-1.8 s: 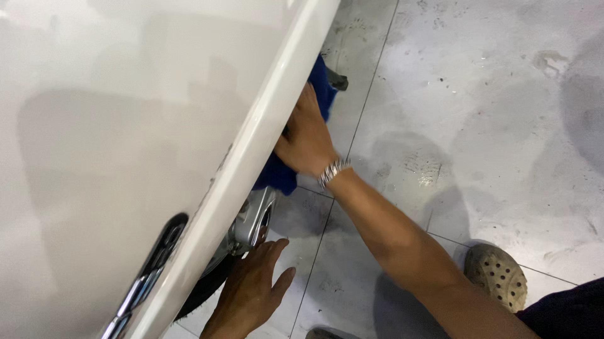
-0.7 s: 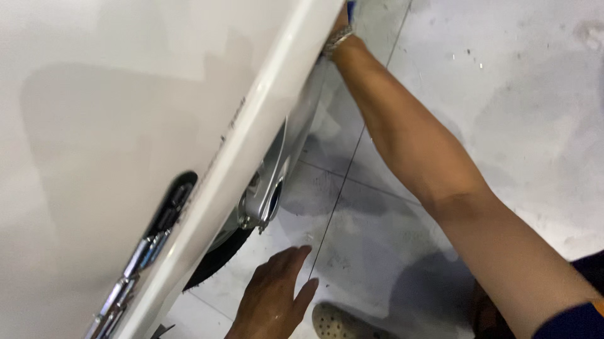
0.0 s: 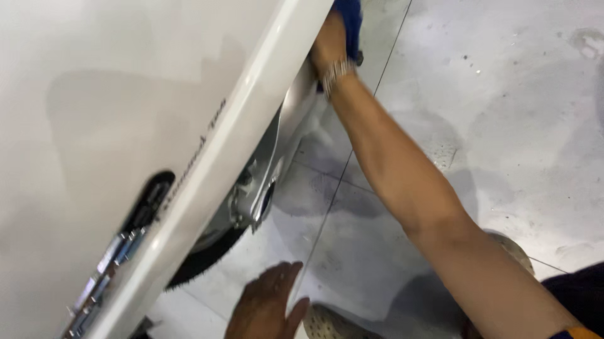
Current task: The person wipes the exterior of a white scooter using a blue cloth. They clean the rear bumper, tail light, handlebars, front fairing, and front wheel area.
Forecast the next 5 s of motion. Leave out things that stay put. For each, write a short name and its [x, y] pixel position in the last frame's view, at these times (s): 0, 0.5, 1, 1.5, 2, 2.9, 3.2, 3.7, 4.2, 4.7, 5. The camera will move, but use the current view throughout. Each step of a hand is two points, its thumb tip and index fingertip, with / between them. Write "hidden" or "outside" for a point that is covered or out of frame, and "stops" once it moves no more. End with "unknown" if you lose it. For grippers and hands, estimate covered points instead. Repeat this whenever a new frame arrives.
blue cloth: [347, 24] [338, 82] [277, 230] [297, 139] [280, 181] [259, 241] [286, 156] [241, 238] [238, 226] [238, 218] [235, 230]
left hand: [308, 299]/[300, 262] [312, 308]/[304, 270] outside/[297, 303] outside/[284, 312] outside/[289, 308] [237, 274]/[231, 256] [297, 259]/[296, 244] [276, 257]/[260, 234] [229, 231]/[207, 220] [220, 194]/[203, 186] [228, 234]/[207, 230]
right hand: [310, 34]/[305, 30] [312, 108]/[312, 105] [283, 225]/[288, 242] [278, 173]/[270, 156] [258, 231]/[270, 230] [260, 231]/[255, 206] [263, 203]/[244, 160] [259, 258]/[252, 246] [230, 237]/[233, 230] [241, 223]/[236, 211] [248, 237]/[241, 224]

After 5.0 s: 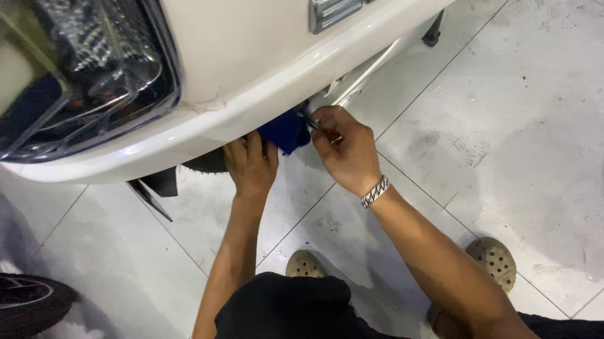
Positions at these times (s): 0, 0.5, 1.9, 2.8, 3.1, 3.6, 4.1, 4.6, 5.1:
blue cloth: [285, 132] [316, 113] [389, 106] [335, 134] [312, 161] [262, 173] [272, 141] [267, 152] [269, 193]
left hand: [275, 134]/[258, 119] [290, 108]/[298, 82] [389, 169]/[393, 118] [273, 185]/[275, 178] [244, 191]/[246, 185] [217, 173]/[210, 178] [242, 168]/[239, 170] [223, 173]/[210, 176] [266, 222]/[260, 211]
right hand: [319, 133]/[317, 116] [329, 131]/[324, 115] [412, 110]/[410, 98] [352, 119]/[336, 115] [323, 140]/[319, 136] [246, 169]/[247, 163] [253, 109]/[259, 102] [246, 154]/[243, 143] [271, 200]/[267, 191]

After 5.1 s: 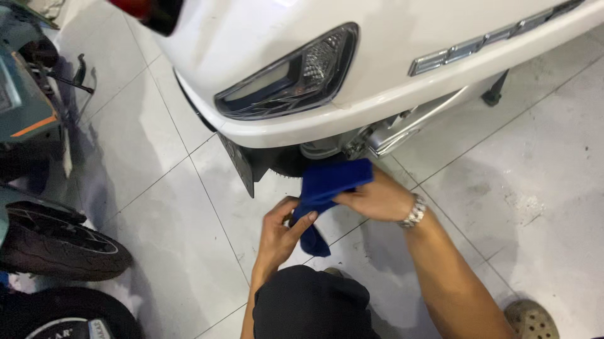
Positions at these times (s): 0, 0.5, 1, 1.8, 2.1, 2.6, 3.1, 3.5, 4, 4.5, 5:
blue cloth: [326, 190] [355, 144] [246, 176] [209, 77] [190, 76] [214, 118] outside outside outside outside outside
left hand: [317, 215]/[314, 206] [358, 156]/[369, 130] [232, 158]/[208, 142] [188, 70]/[192, 71] [195, 83]/[195, 87] [201, 110]/[207, 125] outside outside outside outside outside
right hand: [328, 194]/[325, 188] [424, 154]/[420, 129] [270, 209]/[273, 203] [278, 292]/[300, 264] [182, 289]/[228, 263] [56, 171]/[121, 170] [30, 182]/[89, 183] outside outside outside outside

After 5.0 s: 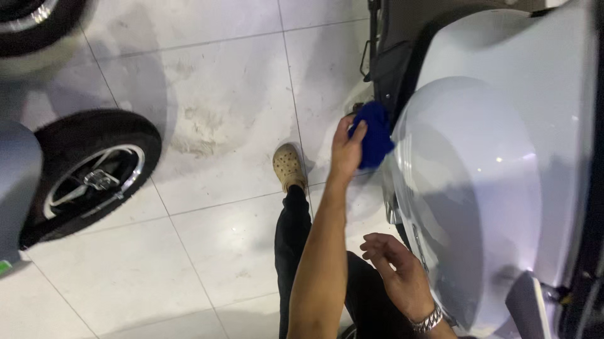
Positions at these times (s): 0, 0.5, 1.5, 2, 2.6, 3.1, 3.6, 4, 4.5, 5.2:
blue cloth: [372, 135] [481, 87] [487, 296] [519, 295] [402, 263] outside outside outside outside hidden
plastic-wrapped scooter seat: hidden hidden hidden hidden hidden hidden hidden hidden outside [493, 168]
left hand: [367, 120]/[364, 118] [523, 84]/[498, 57] [504, 315]/[501, 302] [525, 316]/[513, 301] [424, 242]/[410, 237] outside outside outside outside unknown
right hand: [370, 255]/[367, 242] [389, 309]/[387, 291] outside outside outside outside unknown

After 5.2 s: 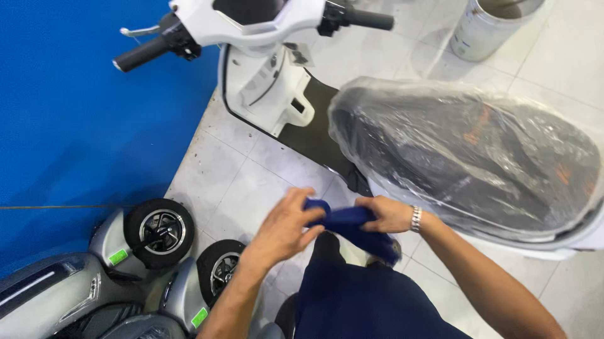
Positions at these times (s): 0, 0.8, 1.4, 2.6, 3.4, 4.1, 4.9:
blue cloth: [349, 224] [267, 103] outside outside outside [142, 18] [191, 122]
left hand: [322, 229]/[319, 210] [212, 99]/[207, 93] outside outside [201, 30]/[191, 12] [121, 56]/[120, 55] [169, 109]/[168, 106]
right hand: [365, 230]/[358, 217] [319, 93]/[318, 88] [242, 21]/outside outside [218, 32]/outside [137, 45]/[120, 30] [211, 121]/[211, 115]

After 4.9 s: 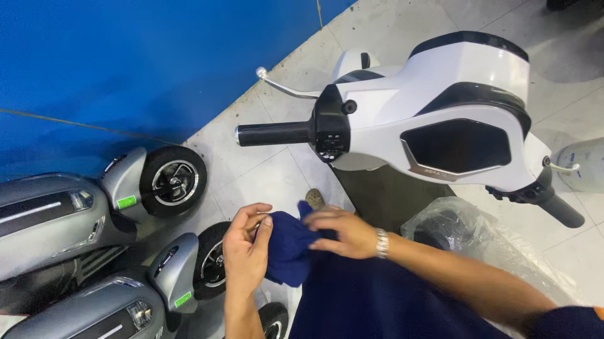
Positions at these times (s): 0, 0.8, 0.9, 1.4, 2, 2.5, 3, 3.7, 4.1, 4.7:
blue cloth: [289, 245] [526, 114] [517, 102] [447, 81] [326, 158] [512, 177] [505, 144] [466, 122] [427, 154] [508, 144]
left hand: [271, 220]/[270, 209] [420, 214]/[428, 196] [399, 205]/[407, 190] [364, 188]/[374, 180] [340, 210]/[346, 200] [374, 213]/[382, 199] [392, 178]/[400, 173] [382, 185]/[390, 184] [355, 196]/[364, 194] [422, 223]/[437, 221]
right hand: [311, 250]/[311, 234] [527, 95]/[531, 81] [517, 90]/[525, 80] [419, 98]/[430, 85] [316, 176]/[320, 158] [493, 166]/[513, 162] [525, 117]/[542, 124] [461, 107]/[475, 98] [364, 140]/[372, 124] [523, 124]/[538, 129]

